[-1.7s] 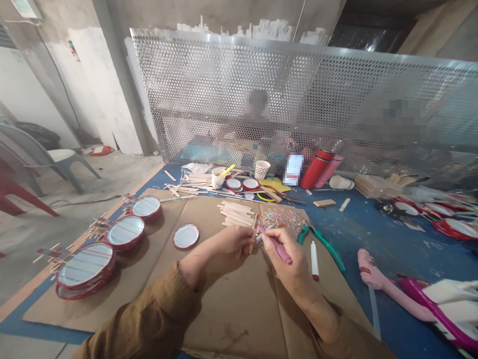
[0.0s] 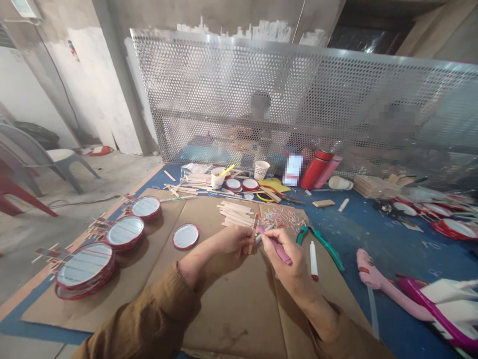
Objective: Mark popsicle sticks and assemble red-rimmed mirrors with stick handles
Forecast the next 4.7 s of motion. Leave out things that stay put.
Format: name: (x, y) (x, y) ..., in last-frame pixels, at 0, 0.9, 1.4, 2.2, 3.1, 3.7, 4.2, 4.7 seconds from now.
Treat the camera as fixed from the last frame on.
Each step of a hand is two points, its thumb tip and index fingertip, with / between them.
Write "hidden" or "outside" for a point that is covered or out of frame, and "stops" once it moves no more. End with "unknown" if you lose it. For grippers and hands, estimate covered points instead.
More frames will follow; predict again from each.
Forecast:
pink marker: (276, 246) (274, 246) (277, 246) (287, 241) (308, 230) (296, 224) (289, 231) (284, 244)
left hand: (255, 241)/(250, 249) (256, 241)/(251, 250) (256, 241)/(250, 249) (254, 248)/(252, 254) stops
right hand: (265, 238)/(264, 240) (264, 239)/(262, 239) (265, 238)/(263, 239) (274, 234)/(269, 238) (301, 219)/(287, 213) (304, 211)/(288, 218) (284, 221)/(288, 228) (272, 235)/(273, 242)

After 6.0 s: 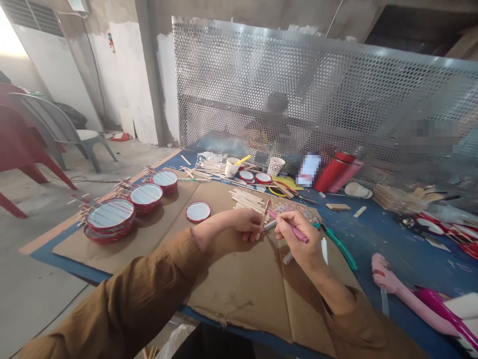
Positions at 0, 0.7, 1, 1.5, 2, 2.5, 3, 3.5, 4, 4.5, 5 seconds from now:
pink marker: (290, 227) (294, 227) (290, 227) (292, 228) (290, 232) (293, 231) (294, 232) (294, 231) (299, 227) (297, 229) (358, 234)
right hand: (279, 220)/(277, 222) (282, 218)/(282, 224) (279, 220)/(279, 224) (280, 219)/(280, 224) (277, 221)/(276, 223) (278, 220)/(278, 223) (280, 220)/(280, 223) (281, 220)/(279, 222) (289, 216)/(287, 218) (289, 229)/(290, 219) (346, 238)/(351, 227)

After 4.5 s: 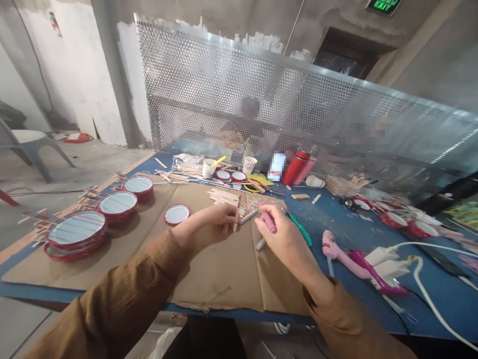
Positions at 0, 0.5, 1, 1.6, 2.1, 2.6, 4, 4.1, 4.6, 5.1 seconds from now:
pink marker: (267, 219) (312, 217) (297, 238) (297, 238) (297, 238) (300, 245) (266, 216) (265, 216) (282, 213) hidden
pink hot glue gun: (343, 256) hidden hidden (332, 246) (325, 226) stops
left hand: (244, 224)/(238, 227) (242, 226)/(235, 228) (241, 224)/(234, 227) (243, 226)/(235, 228) (242, 225)/(236, 228) (241, 225)/(236, 229) (236, 223)/(237, 225) stops
right hand: (259, 220)/(260, 211) (303, 221)/(306, 212) (309, 236)/(305, 233) (348, 253)/(341, 254) (337, 229)/(330, 230) (296, 231)/(294, 234) (251, 203)/(252, 208) (250, 204)/(251, 208) (284, 212)/(275, 206) (257, 217)/(249, 216)

